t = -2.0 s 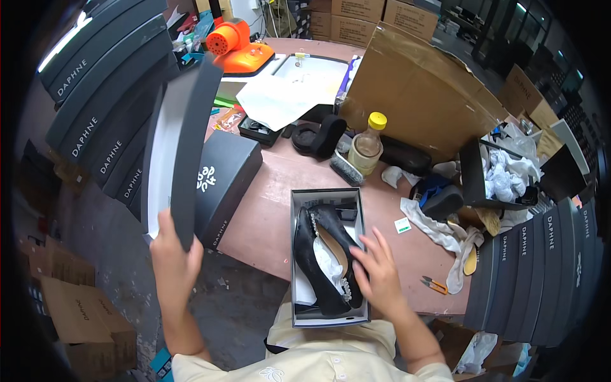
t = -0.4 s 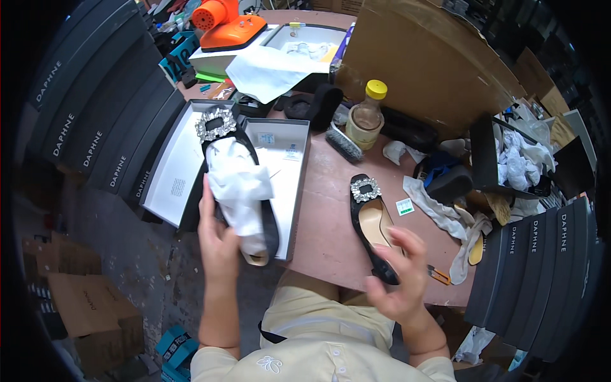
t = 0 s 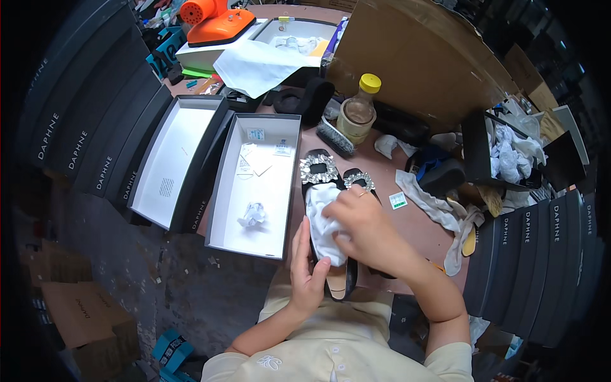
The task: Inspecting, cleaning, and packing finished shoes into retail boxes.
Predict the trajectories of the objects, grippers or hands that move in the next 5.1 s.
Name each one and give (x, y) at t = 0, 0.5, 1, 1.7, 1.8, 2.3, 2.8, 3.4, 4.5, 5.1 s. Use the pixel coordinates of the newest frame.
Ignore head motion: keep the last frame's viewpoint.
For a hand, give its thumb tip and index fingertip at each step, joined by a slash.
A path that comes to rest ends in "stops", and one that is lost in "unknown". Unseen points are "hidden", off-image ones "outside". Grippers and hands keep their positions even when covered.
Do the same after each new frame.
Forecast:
black pump with rhinestone buckle: (364, 196) (364, 196) (364, 196) (364, 196) (364, 196) (361, 275) (262, 337) (216, 353) (218, 355) (230, 347)
white shoe wrapping tissue: (326, 222) (227, 151) (261, 160) (256, 175) stops
left hand: (327, 259)/(305, 218) (312, 275)/(307, 251) (239, 259)/(233, 247) (245, 194)/(243, 165) (246, 196)/(243, 164) (352, 296)/(311, 226) (286, 301)/(312, 281) (286, 314)/(291, 317) (275, 317)/(282, 323) (285, 313)/(290, 318)
right hand: (342, 229)/(330, 207) (268, 156)/(274, 122) (259, 212)/(249, 195) (399, 250)/(412, 212) (382, 269)/(397, 231) (359, 335)/(385, 315) (353, 305)/(375, 237) (310, 340)/(330, 290) (296, 338)/(312, 297) (311, 331)/(325, 291)

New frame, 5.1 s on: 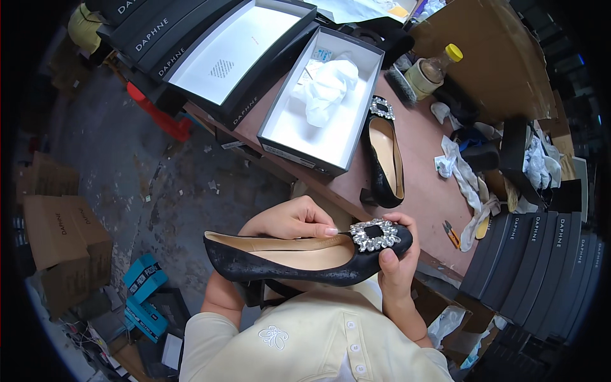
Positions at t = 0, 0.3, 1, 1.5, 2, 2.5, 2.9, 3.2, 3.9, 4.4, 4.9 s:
black pump with rhinestone buckle: (307, 255) (315, 258) (334, 258) (335, 256) (350, 256) (378, 262) (377, 277) (369, 280) (372, 282) (370, 280) (342, 261)
orange-handled thread snips: (452, 234) (452, 234) (452, 234) (452, 234) (452, 234) (448, 236) (412, 266) (400, 259) (391, 258) (448, 225) (459, 223)
left hand: (334, 235)/(332, 245) (342, 235)/(339, 247) (328, 241)/(323, 236) (326, 223)/(323, 219) (303, 260)/(334, 229) (369, 239)/(370, 233) (383, 247)/(377, 246) (378, 250)/(373, 248) (377, 253)/(371, 252) (369, 252)/(363, 252) (306, 232)/(322, 222)
right hand: (381, 252)/(389, 216) (394, 254)/(395, 219) (416, 240)/(411, 211) (417, 243)/(411, 211) (414, 270)/(430, 211) (447, 237)/(452, 232) (424, 268)/(419, 241) (417, 253)/(415, 239) (414, 252)/(412, 245) (446, 241)/(451, 224) (435, 205)/(454, 182)

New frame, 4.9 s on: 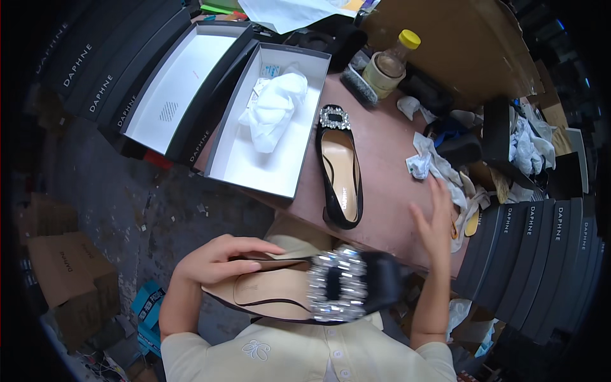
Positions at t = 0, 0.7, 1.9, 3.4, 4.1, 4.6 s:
black pump with rhinestone buckle: (301, 288) (329, 188) (352, 200) (384, 179) (410, 180) (354, 195)
black pump with rhinestone buckle: (339, 167) (415, 199) (400, 214) (426, 188) stops
orange-handled thread snips: (436, 230) (450, 219) stops
white fleece insole with yellow backing: (472, 222) (472, 222) (472, 222) (499, 225) (436, 194) (414, 14)
left hand: (258, 265)/(276, 253) (291, 248)/(349, 225) (312, 233)/(367, 237) (375, 205)/(394, 177) (387, 221)/(433, 182) (332, 201)/(370, 207)
right hand: (410, 213)/(430, 184) (428, 254)/(415, 233) (414, 262)/(395, 245) (545, 239)/(543, 219) (444, 215)/(437, 190) (424, 48)/(427, 43)

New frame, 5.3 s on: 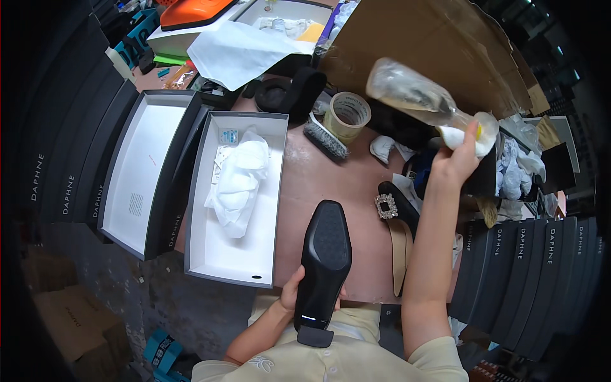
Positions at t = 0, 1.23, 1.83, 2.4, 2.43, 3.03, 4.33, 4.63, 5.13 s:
black pump with rhinestone buckle: (324, 267) (290, 300) (289, 298) (288, 298) (288, 296) (312, 238) (294, 233) stops
black pump with rhinestone buckle: (400, 234) (400, 234) (400, 234) (400, 234) (400, 234) (400, 234) (358, 287) stops
white fleece insole with yellow backing: (473, 136) (304, 219) (327, 244) (314, 255) (297, 264) (451, 261) (360, 248) (359, 266) (343, 274)
clear bottle with yellow cap: (418, 95) (351, 104) stops
left hand: (296, 263)/(342, 275) (276, 285)/(303, 297) (271, 281)/(304, 294) (268, 285)/(299, 293) (267, 288)/(298, 293) (317, 244)/(307, 221) (347, 316)/(346, 287) stops
right hand: (470, 117)/(473, 118) (315, 263)/(311, 253) (332, 279)/(330, 272) (322, 285)/(319, 277) (318, 293)/(315, 285) (452, 268)/(452, 260) (376, 272)/(373, 266) (379, 283)/(378, 280) (371, 289)/(369, 285)

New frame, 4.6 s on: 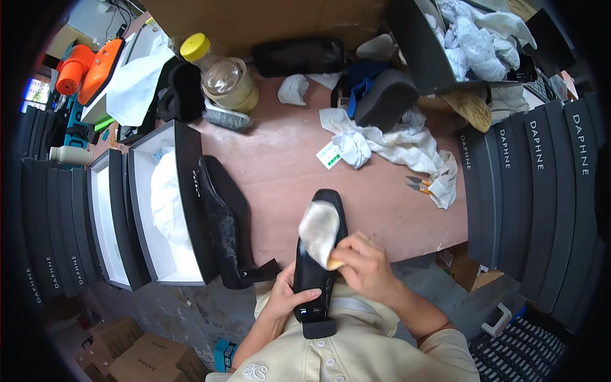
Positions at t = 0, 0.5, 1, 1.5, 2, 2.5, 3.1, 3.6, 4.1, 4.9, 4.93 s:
black pump with rhinestone buckle: (227, 224) (227, 224) (227, 224) (227, 224) (227, 224) (248, 242) (266, 205) stops
black pump with rhinestone buckle: (318, 263) (320, 258) (320, 258) (338, 250) (354, 199) (336, 204) (321, 193) stops
white fleece insole with yellow backing: (320, 233) (300, 248) (318, 168) (459, 163) stops
large white woven sack: hidden hidden hidden hidden hidden hidden hidden (504, 210) (490, 197) (472, 218) (472, 220)
left hand: (320, 292)/(318, 259) (318, 293)/(314, 259) (321, 291)/(317, 256) (332, 287)/(328, 254) (263, 301)/(234, 293) (295, 287)/(278, 293) (325, 319)/(309, 317) (419, 285)/(437, 278) (366, 284)/(376, 272) (370, 288)/(380, 276) (370, 288)/(380, 276)
right hand: (346, 248)/(340, 246) (334, 259)/(327, 257) (353, 202)/(348, 191) (374, 298)/(376, 257) (371, 266)/(377, 244) (351, 274)/(355, 254) (410, 268)/(412, 263) (490, 221)/(501, 217) (485, 200)/(485, 194) (463, 208)/(468, 203) (463, 207)/(468, 202)

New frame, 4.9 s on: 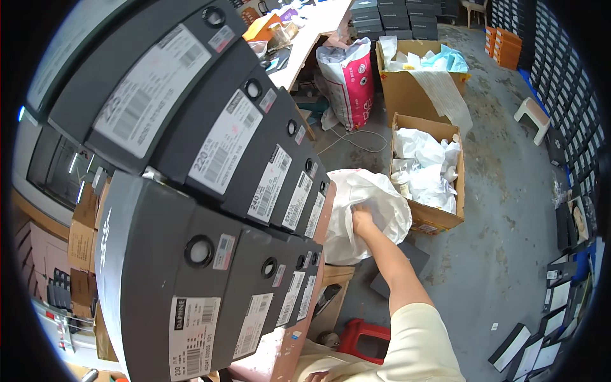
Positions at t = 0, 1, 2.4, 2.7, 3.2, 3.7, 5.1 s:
translucent white plastic bag: hidden outside outside outside (159, 305) (138, 364) (138, 364)
large white woven sack: (367, 215) (303, 308) hidden hidden hidden hidden hidden
left hand: outside/(316, 372) (285, 379)/(277, 374) outside outside outside outside unknown
right hand: (353, 222)/(352, 210) outside/(281, 369) outside outside (63, 265)/(67, 252) outside outside

